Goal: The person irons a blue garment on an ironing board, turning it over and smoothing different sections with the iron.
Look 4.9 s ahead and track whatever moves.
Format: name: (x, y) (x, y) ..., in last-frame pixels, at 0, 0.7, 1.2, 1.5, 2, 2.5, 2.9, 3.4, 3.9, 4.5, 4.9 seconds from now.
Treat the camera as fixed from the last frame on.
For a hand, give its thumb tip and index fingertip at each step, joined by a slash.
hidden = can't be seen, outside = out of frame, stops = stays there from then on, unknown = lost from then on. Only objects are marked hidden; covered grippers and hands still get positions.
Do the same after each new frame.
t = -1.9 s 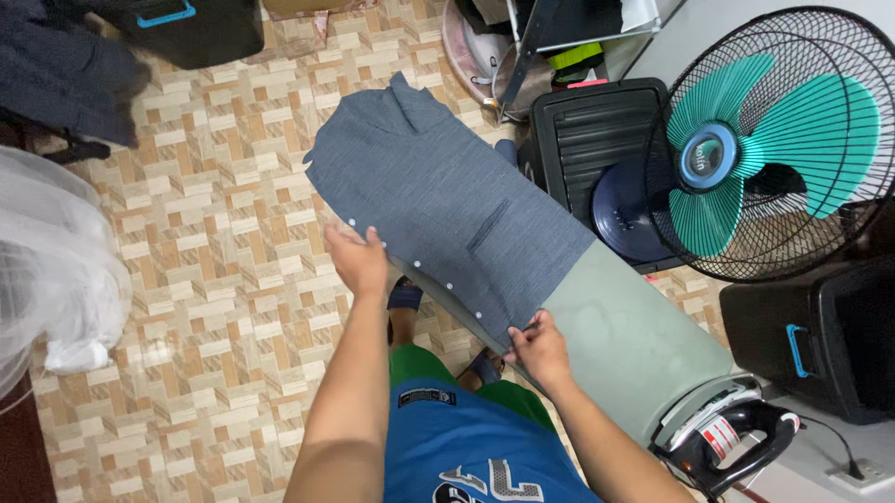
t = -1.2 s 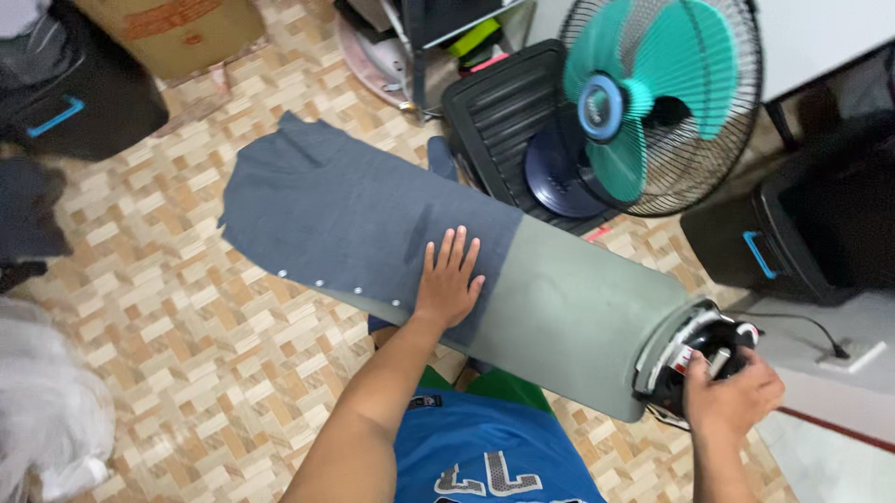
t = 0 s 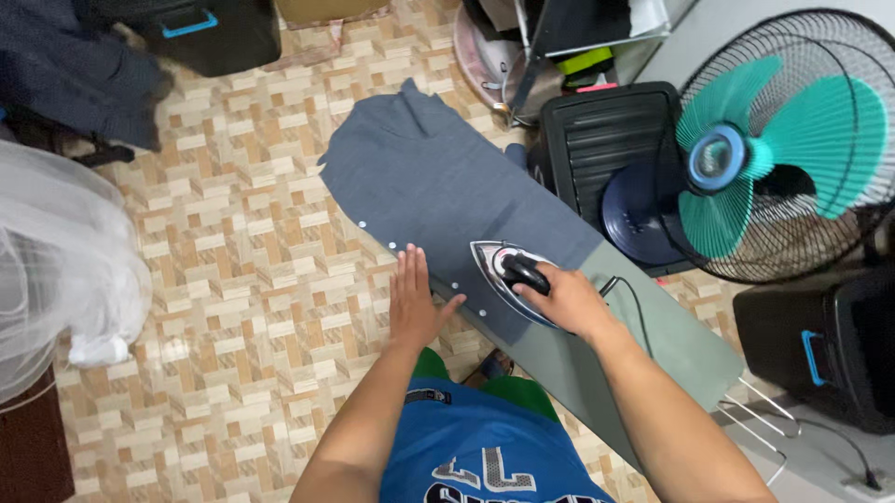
black and silver clothes iron: (520, 281) (439, 257) (369, 211) (381, 214) (323, 177) (392, 186) (345, 162) (352, 199) (360, 195) (430, 162) (394, 166)
left hand: (464, 296)/(418, 248) (425, 290)/(364, 243) (416, 289)/(365, 239) (397, 281)/(375, 238) (376, 269)/(372, 242) (377, 266)/(375, 245) (378, 269)/(375, 249) (367, 286)/(365, 246) (362, 271)/(364, 255) (396, 242)/(390, 213) (390, 248)/(384, 231)
right hand: (515, 291)/(528, 281) (445, 268)/(458, 255) (376, 214)/(399, 208) (393, 219)/(417, 215) (337, 180)/(365, 178) (407, 189)/(432, 193) (361, 162)/(386, 163) (356, 203)/(391, 206) (361, 187)/(396, 202) (457, 136)/(452, 164) (429, 144)/(414, 171)

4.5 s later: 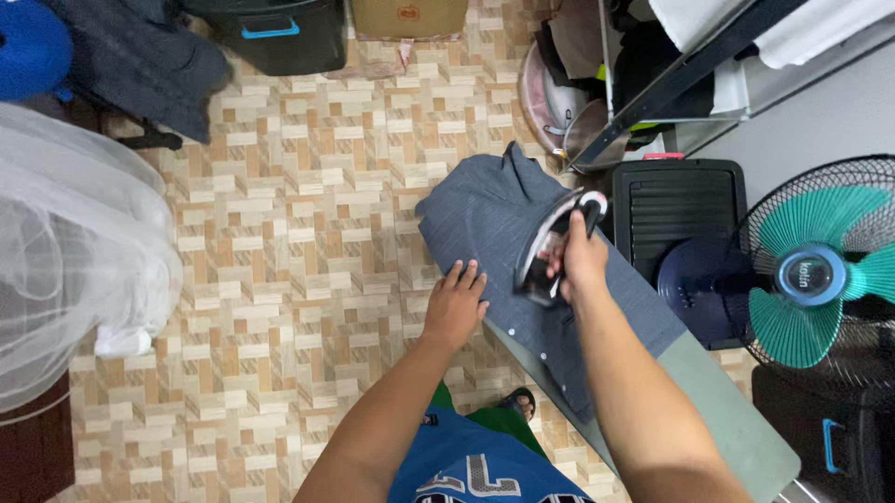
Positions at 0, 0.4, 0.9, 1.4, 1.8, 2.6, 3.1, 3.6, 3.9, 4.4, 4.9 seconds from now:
black and silver clothes iron: (559, 247) (522, 250) (584, 232) (577, 246) (550, 282) (636, 317) (649, 347) (661, 397) (638, 390) (591, 386) (595, 387)
left hand: (486, 304)/(482, 273) (479, 310)/(473, 290) (481, 285)/(477, 258) (481, 295)/(478, 259) (481, 297)/(478, 260) (540, 356)/(544, 299) (542, 358)/(545, 299) (550, 328)/(539, 306) (540, 351)/(521, 362) (507, 332)/(499, 341) (508, 330)/(500, 337)
right hand: (575, 214)/(564, 240) (545, 218)/(524, 242) (611, 205)/(590, 226) (602, 217)/(584, 243) (561, 261)/(554, 285) (667, 294)/(646, 318) (669, 329)/(646, 350) (674, 385)/(663, 407) (639, 399)/(642, 406) (583, 386)/(595, 387) (590, 392)/(602, 393)

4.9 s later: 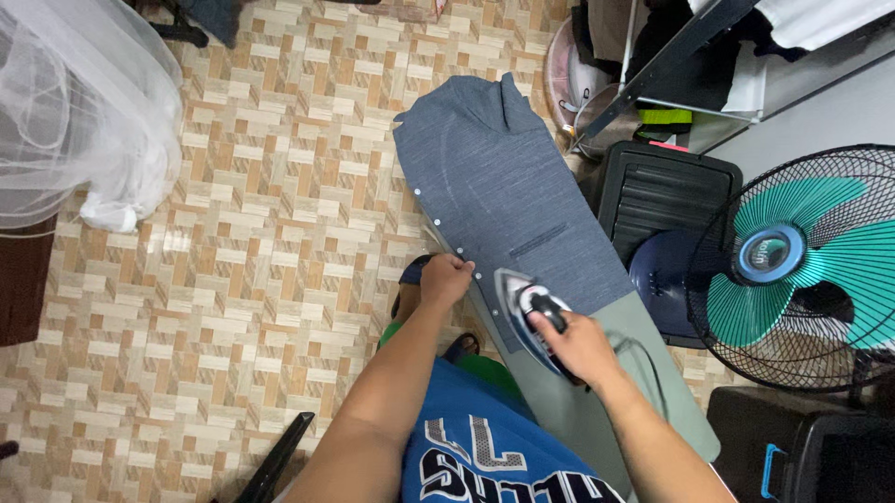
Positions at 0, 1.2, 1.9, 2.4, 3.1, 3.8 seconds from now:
black and silver clothes iron: (540, 323) (580, 355) (480, 212) (462, 188) (472, 188) (493, 208)
left hand: (472, 263)/(463, 271) (464, 267)/(457, 275) (406, 164)/(404, 169) (408, 162)/(411, 165) (423, 170)/(408, 170) (411, 169)/(393, 164)
right hand: (532, 322)/(546, 332) (583, 332)/(585, 367) (467, 203)/(487, 223) (450, 174)/(476, 198) (470, 202)/(498, 193) (497, 234)/(523, 224)

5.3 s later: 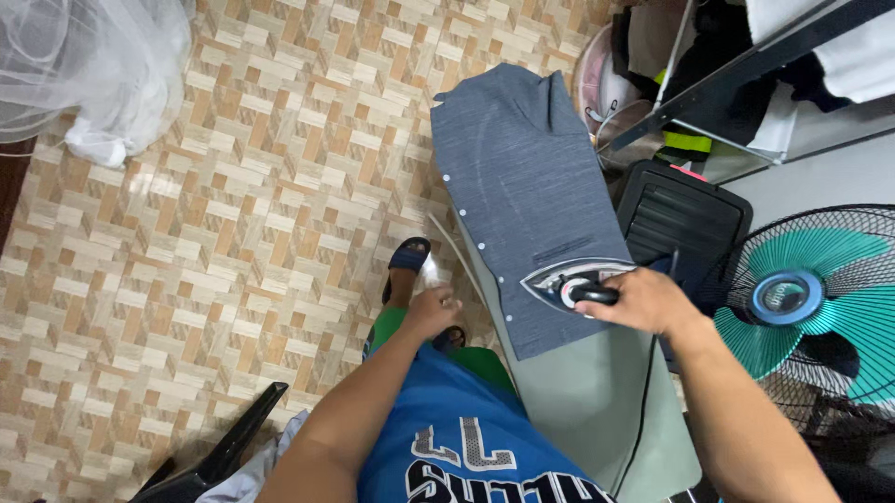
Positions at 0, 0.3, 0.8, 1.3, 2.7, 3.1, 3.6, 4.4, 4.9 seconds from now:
black and silver clothes iron: (585, 288) (548, 298) (602, 288) (607, 239) (517, 139) (518, 152) (572, 188) (718, 450) outside
left hand: (460, 302)/(450, 291) (461, 284)/(455, 278) (454, 246)/(448, 244) (508, 278)/(517, 272) (522, 334)/(517, 335) (516, 289)/(513, 289) (500, 219)/(498, 182) (548, 257)/(546, 217) (561, 413)/(576, 382)
right hand: (581, 310)/(604, 297) (545, 323)/(568, 306) (608, 273)/(616, 295) (620, 222)/(627, 259) (515, 100)/(526, 145) (518, 119)/(536, 152) (580, 153)/(589, 186) (747, 450)/(722, 466) outside

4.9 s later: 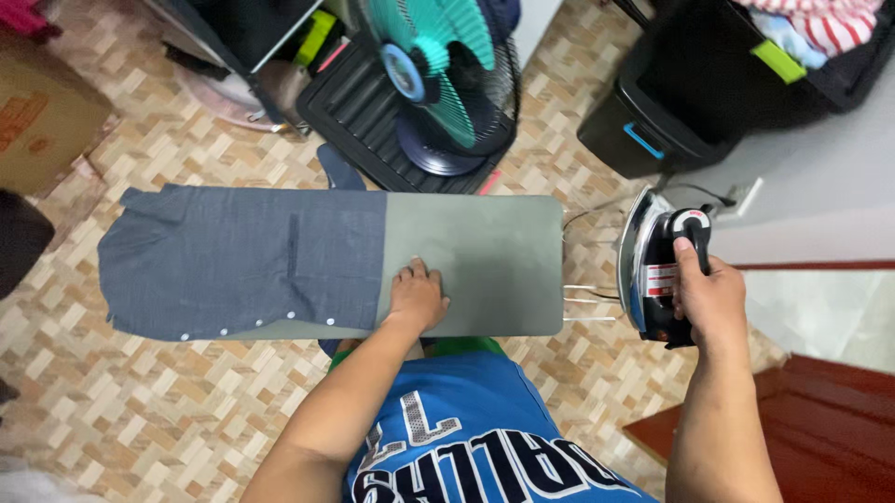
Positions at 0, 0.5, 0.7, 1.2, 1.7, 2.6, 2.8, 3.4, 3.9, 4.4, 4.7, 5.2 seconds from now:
blue-gray button-up shirt: (245, 260) (245, 260) (245, 260) (245, 260) (245, 260) (219, 234) (182, 234) (118, 232) (203, 256) (203, 251) (217, 257) (213, 249)
black and silver clothes iron: (663, 270) (596, 274) (594, 260) (592, 247) (608, 259) stops
left hand: (446, 301)/(430, 272) (442, 313)/(431, 276) (440, 309)/(427, 281) (387, 295)/(380, 281) (232, 267)/(236, 264) (147, 322)/(98, 285) (145, 312)/(106, 280) (42, 327)/(25, 321) (198, 353)/(187, 339) (204, 335)/(174, 328) (118, 309)/(109, 324) (84, 286)/(95, 292)
right hand: (682, 242)/(678, 280) (606, 248)/(604, 275) (604, 228)/(601, 254) (606, 225)/(631, 226) (510, 225)/(516, 229) (220, 248)/(224, 239) (144, 198)/(154, 191) (62, 136)/(63, 131) (250, 140)/(248, 136) (263, 137)/(276, 148) (247, 176)/(267, 179) (258, 148)/(270, 151)

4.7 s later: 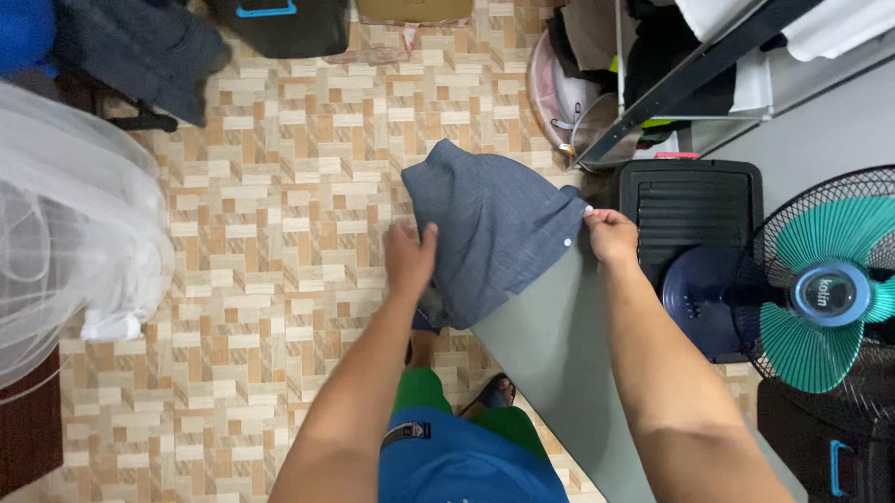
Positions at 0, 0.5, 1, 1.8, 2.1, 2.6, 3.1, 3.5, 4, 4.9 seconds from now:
black and silver clothes iron: outside outside outside outside outside outside outside outside outside (686, 390)
left hand: (433, 225)/(407, 222) (423, 180)/(420, 188) (457, 330)/(444, 299) (475, 287)/(463, 300) (485, 258)/(496, 228) (508, 300)/(521, 263) (537, 337)/(531, 292) (523, 327)/(513, 285) (522, 341)/(510, 302) (519, 349)/(514, 315)
right hand: (583, 212)/(587, 223) (633, 217)/(633, 224) (601, 230)/(600, 242) (595, 225)/(607, 226) (491, 309)/(489, 276) (514, 344)/(503, 311) (721, 454)/(725, 444) outside outside (741, 468)/(765, 432)

